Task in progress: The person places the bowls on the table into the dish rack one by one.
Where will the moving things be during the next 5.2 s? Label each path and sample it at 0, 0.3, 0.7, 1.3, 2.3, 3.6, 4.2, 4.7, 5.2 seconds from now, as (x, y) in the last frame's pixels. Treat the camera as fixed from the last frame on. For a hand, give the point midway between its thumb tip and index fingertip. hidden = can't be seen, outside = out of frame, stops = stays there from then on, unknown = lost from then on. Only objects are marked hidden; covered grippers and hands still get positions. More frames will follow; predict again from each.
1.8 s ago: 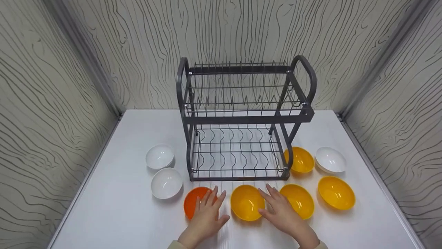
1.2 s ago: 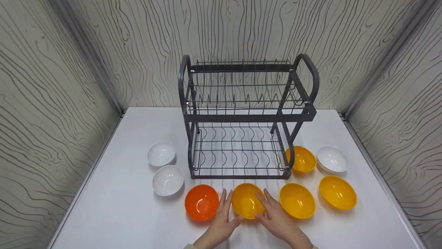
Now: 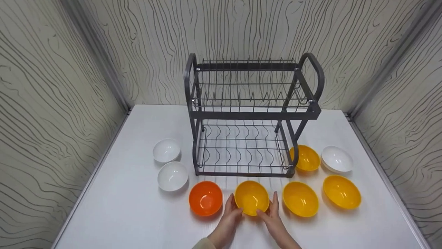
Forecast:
yellow bowl: (251, 198) (252, 198) (252, 198) (251, 198) (251, 196) (245, 182) (246, 176) (249, 168) (249, 165)
left hand: (244, 208) (244, 207) (245, 205) (246, 205) (244, 204) (242, 194) (242, 187) (232, 175) (232, 170)
right hand: (272, 204) (274, 205) (272, 205) (267, 205) (268, 203) (261, 187) (262, 182) (264, 176) (265, 173)

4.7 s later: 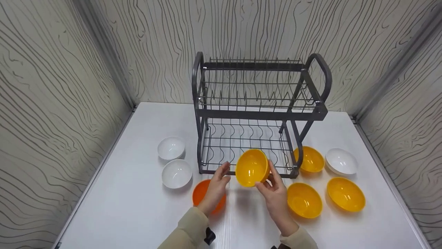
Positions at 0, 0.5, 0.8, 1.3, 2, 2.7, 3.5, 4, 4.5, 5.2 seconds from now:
yellow bowl: (253, 167) (253, 164) (256, 157) (247, 148) (238, 139) (229, 132) (223, 130) (221, 125) (219, 124) (218, 124)
right hand: (268, 176) (268, 173) (270, 166) (261, 156) (251, 145) (236, 136) (227, 132) (223, 128) stops

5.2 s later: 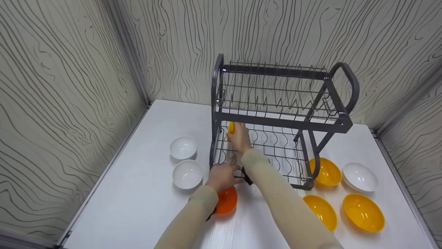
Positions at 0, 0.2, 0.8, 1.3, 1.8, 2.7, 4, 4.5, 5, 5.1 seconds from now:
right hand: (235, 131) (234, 130) (237, 131) (237, 131) (237, 131) (245, 133) (265, 166) (276, 182) (302, 199) (303, 202)

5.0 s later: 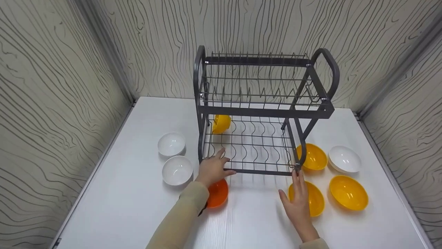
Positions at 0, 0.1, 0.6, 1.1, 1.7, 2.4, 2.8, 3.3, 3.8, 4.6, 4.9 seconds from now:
yellow bowl: (309, 199) (309, 199) (309, 199) (309, 199) (307, 200) (308, 201) (303, 190) (288, 185) (271, 186) (262, 184) (259, 183)
left hand: (238, 172) (238, 172) (238, 172) (238, 172) (238, 171) (240, 172) (253, 179) (262, 184) (257, 182) (252, 185) (252, 187)
right hand: (291, 185) (292, 188) (296, 194) (294, 200) (294, 206) (297, 206) (291, 199) (276, 201) (262, 207) (261, 203) (267, 196)

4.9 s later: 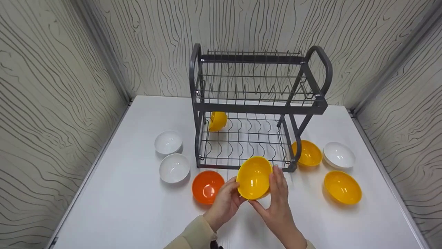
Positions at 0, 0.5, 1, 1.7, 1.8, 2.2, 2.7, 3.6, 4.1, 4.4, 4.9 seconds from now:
yellow bowl: (255, 178) (250, 179) (244, 177) (251, 153) (252, 157) (254, 147) (250, 143) (244, 137) (240, 130) (236, 125) (233, 121)
left hand: (248, 183) (247, 186) (244, 182) (235, 164) stops
right hand: (264, 192) (256, 193) (246, 190) (255, 165) (255, 163) (257, 154) (253, 149) (247, 145) (243, 137) (238, 130) (234, 122)

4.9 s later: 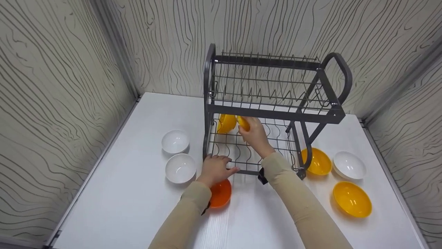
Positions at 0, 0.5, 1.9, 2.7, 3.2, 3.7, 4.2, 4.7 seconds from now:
right hand: (244, 126) (246, 123) (238, 121) (240, 119) (240, 121) (240, 121) (241, 120) (252, 132)

